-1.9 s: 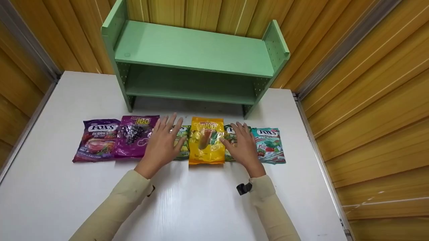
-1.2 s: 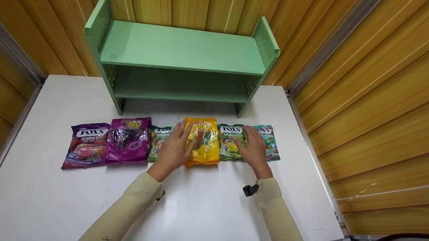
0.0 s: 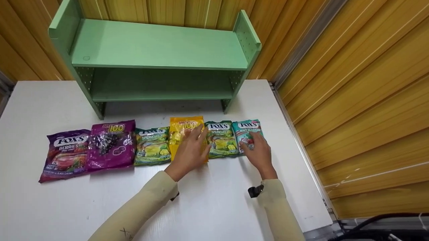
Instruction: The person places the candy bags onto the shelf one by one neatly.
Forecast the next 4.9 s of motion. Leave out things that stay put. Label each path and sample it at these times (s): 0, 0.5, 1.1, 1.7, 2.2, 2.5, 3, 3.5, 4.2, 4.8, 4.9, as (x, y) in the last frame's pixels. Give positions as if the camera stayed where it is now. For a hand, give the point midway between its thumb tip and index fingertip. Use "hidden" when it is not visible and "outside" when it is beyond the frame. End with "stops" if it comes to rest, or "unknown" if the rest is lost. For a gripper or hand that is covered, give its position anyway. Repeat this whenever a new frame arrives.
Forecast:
left hand: (214, 138) (227, 140) (234, 142) (239, 145) (242, 144) (242, 145) (243, 143) (244, 143) (246, 143) (245, 141) (245, 139)
right hand: (249, 139) (252, 139) (254, 139) (255, 139) (255, 139) (256, 139) (257, 139) (258, 140) (260, 139) (263, 138) (263, 138)

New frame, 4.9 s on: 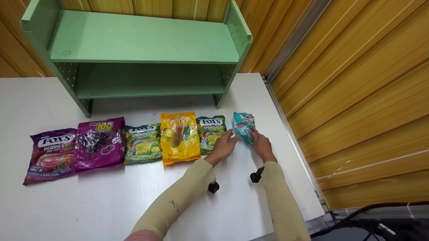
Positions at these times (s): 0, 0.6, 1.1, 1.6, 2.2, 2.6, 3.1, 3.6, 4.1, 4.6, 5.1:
teal Fox's Mint Blossom candy bag: (245, 128) (243, 125) (236, 125) (232, 123) (228, 124) (225, 124) (224, 122) (224, 117) (224, 107) (223, 100) (220, 90)
left hand: (238, 134) (233, 131) (231, 126) (229, 126) (226, 127) (221, 126) (220, 124) (218, 121) (216, 118) (214, 114) (212, 105)
right hand: (256, 132) (255, 129) (249, 129) (244, 129) (242, 128) (247, 127) (241, 127) (240, 122) (242, 112) (243, 104) (240, 94)

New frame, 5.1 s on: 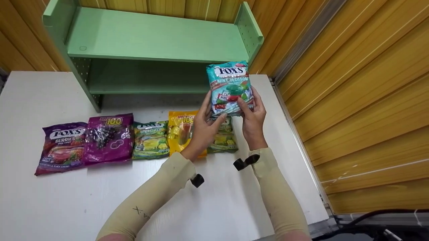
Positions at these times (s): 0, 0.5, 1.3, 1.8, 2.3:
teal Fox's Mint Blossom candy bag: (230, 90) (226, 82) (223, 71) (222, 68) (223, 63)
left hand: (221, 104) (218, 96) (214, 85) (212, 81) (211, 76)
right hand: (249, 94) (246, 86) (245, 81) (243, 79) (244, 76)

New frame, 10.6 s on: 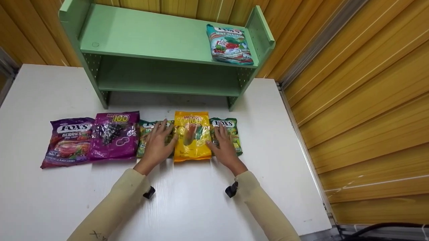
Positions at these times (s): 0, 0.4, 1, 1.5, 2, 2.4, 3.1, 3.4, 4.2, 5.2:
yellow Lot 100 mango candy bag: (192, 137) (192, 137) (192, 137) (192, 137) (193, 135) (193, 134) (193, 133) (193, 132) (194, 130) (191, 125)
left hand: (179, 132) (178, 137) (182, 147) (181, 148) (183, 147) (184, 147) (185, 145) (186, 144) (186, 142) (182, 138)
right hand: (214, 135) (213, 137) (210, 148) unknown

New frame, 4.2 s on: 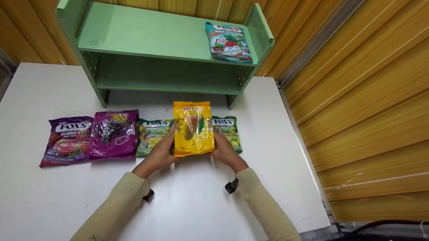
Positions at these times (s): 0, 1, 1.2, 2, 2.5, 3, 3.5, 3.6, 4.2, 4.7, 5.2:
yellow Lot 100 mango candy bag: (194, 129) (190, 123) (190, 122) (189, 117) (189, 110) (188, 102) (188, 95) (188, 93) (187, 84) (188, 76) (189, 70)
left hand: (186, 140) (181, 137) (181, 136) (180, 132) (180, 125) (180, 118) (178, 111) (177, 109) (176, 100) (176, 93) (178, 86)
right hand: (206, 140) (207, 136) (207, 136) (205, 129) (206, 123) (204, 115) (204, 108) (203, 108) (203, 100) (202, 93) (204, 87)

